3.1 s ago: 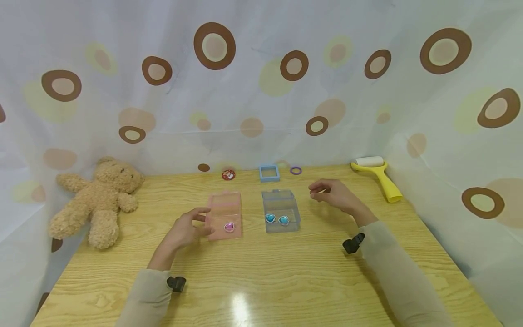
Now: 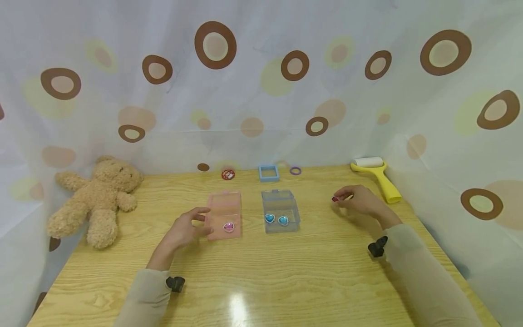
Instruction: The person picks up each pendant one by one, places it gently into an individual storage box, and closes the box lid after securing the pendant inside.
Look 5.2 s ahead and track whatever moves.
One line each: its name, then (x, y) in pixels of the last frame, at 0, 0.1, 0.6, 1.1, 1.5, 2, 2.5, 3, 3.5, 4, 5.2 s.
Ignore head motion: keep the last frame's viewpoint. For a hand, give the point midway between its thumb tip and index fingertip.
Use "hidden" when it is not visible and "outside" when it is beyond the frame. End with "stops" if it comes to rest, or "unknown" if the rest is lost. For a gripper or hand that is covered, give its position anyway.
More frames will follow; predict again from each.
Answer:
pink heart pendant: (335, 199) (333, 197) (320, 195) (308, 194) (295, 196) (279, 197) (265, 201) (252, 205) (240, 210) (232, 215) (225, 221)
right hand: (338, 199) (336, 197) (324, 195) (311, 195) (300, 196) (284, 198) (270, 201) (257, 205) (245, 210) (238, 216) (232, 221)

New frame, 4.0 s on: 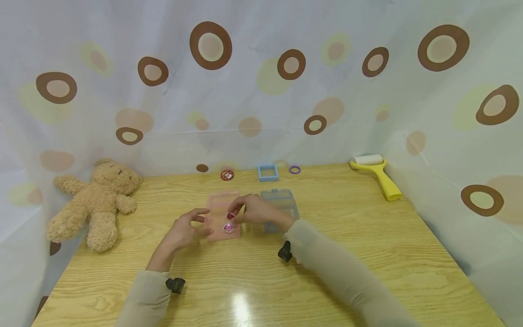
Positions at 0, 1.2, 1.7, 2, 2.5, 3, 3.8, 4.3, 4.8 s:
pink heart pendant: (230, 216) (224, 222) (216, 229) stops
right hand: (237, 217) (232, 221) (232, 215) (235, 205) (239, 199) (242, 198) (241, 195) (243, 186) (244, 183)

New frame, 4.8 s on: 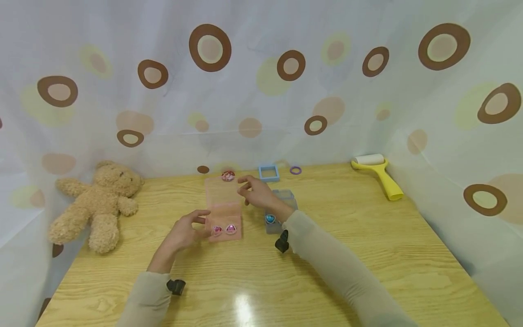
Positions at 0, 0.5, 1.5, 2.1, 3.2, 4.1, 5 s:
pink translucent storage box: (225, 213) (225, 214) (224, 218) (224, 222) stops
right hand: (244, 184) (245, 184) (243, 191) (242, 205) (243, 215) (242, 216) (265, 197)

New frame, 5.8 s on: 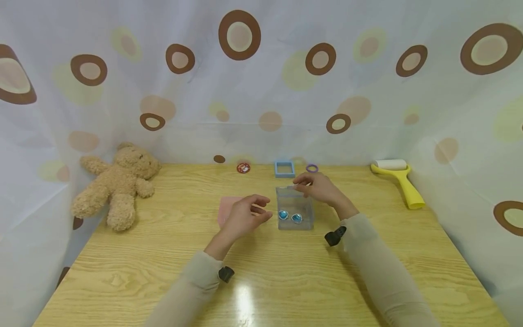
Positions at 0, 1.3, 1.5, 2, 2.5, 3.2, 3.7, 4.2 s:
left hand: (277, 206) (289, 210) stops
right hand: (299, 184) (310, 190) (310, 189) (313, 180) (317, 175) (319, 180) (316, 193) (316, 200)

